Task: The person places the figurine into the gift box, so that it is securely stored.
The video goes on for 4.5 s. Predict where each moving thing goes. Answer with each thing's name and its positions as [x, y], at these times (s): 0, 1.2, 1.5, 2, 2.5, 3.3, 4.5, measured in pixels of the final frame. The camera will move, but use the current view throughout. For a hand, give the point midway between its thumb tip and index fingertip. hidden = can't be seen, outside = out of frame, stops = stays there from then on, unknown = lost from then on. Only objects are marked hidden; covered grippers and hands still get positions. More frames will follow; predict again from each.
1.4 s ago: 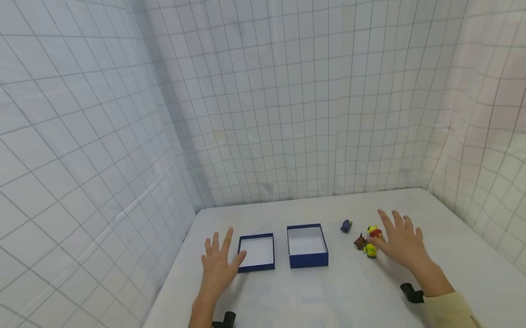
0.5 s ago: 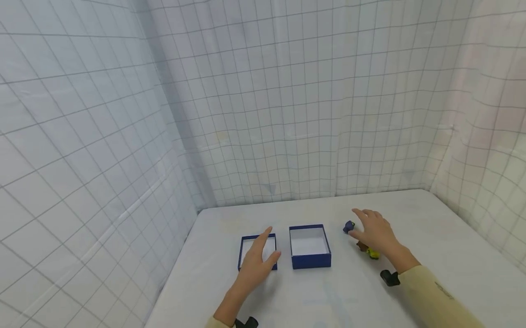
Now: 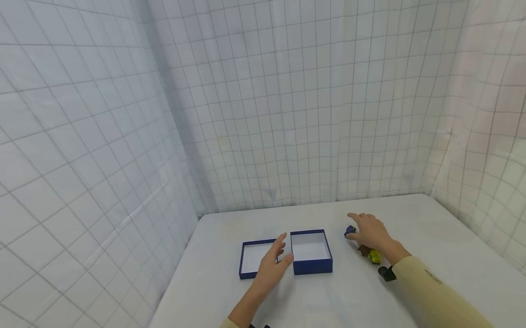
small blue and yellow figurine: [350, 231] [349, 232] [351, 232] [350, 232] [353, 228] [343, 229] [330, 230]
right hand: [339, 225] [337, 233] [339, 234] [338, 233] [340, 229] [330, 230] [314, 229]

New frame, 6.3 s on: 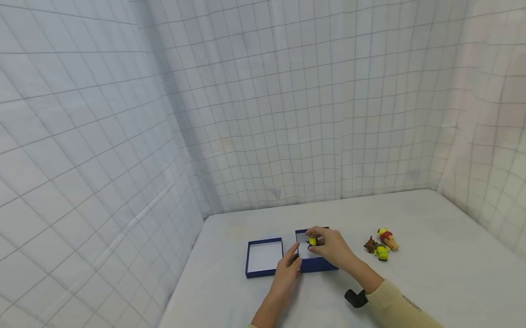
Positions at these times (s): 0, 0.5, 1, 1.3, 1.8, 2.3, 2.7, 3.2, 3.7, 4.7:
small blue and yellow figurine: [313, 241] [311, 245] [307, 249] [306, 249] [306, 251] [306, 253] stops
right hand: [298, 241] [298, 241] [295, 246] [296, 245] [296, 248] [295, 252] [296, 252] [299, 252] [304, 248] [318, 234]

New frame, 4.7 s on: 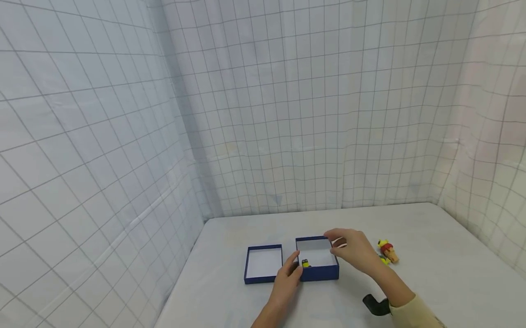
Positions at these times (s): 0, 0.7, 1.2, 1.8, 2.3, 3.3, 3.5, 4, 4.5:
right hand: [319, 242] [339, 241] [351, 242] [355, 249] [357, 251] [353, 257] [353, 260] [351, 259] [352, 250]

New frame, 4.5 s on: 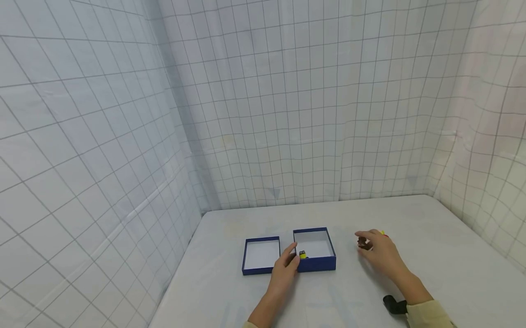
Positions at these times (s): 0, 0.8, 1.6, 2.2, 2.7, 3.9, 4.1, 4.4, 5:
brown figurine: [363, 242] [363, 243] [356, 242] [351, 242] [349, 242] [343, 243] [342, 244] [340, 241] [333, 235]
right hand: [348, 242] [349, 242] [343, 240] [337, 240] [336, 241] [331, 242] [329, 243] [328, 241] [322, 233]

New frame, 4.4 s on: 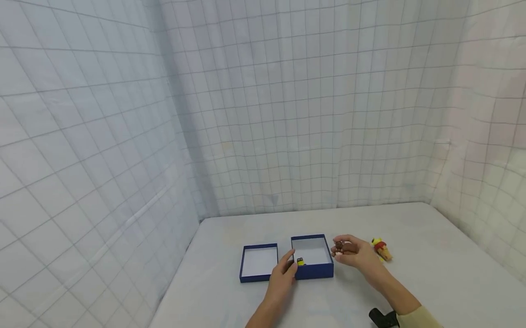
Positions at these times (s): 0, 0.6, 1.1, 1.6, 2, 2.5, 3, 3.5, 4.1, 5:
brown figurine: [338, 248] [332, 242] [326, 242] [318, 240] [315, 243] [313, 244] [311, 248] [310, 251] [311, 255] [312, 257]
right hand: [326, 248] [320, 240] [315, 237] [308, 236] [304, 236] [303, 238] [300, 241] [299, 244] [298, 249] [297, 255]

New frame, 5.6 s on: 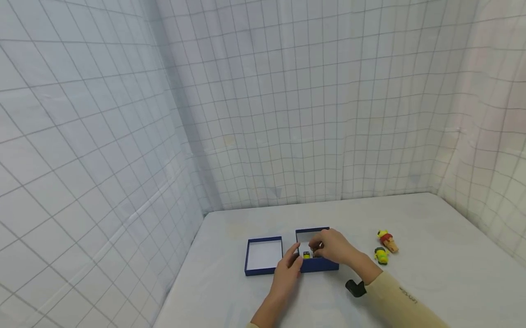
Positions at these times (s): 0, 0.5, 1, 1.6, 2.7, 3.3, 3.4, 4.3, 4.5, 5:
right hand: [303, 251] [305, 251] [307, 250] [310, 242] [341, 234] [358, 235] [360, 237] [366, 255] stops

